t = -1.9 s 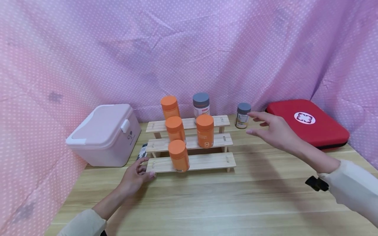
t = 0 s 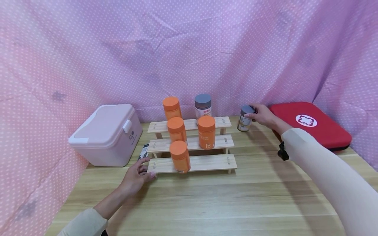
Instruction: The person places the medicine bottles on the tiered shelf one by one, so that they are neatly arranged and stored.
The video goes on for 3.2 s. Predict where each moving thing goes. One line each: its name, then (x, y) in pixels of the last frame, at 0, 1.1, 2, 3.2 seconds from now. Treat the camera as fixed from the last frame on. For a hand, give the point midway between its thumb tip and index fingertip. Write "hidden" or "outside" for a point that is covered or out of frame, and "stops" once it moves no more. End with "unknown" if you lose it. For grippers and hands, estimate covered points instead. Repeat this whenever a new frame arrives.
small gray-capped medicine bottle with white and yellow label: (246, 118) (262, 143) (229, 149) (212, 154)
right hand: (246, 111) (264, 135) (231, 144) (210, 150)

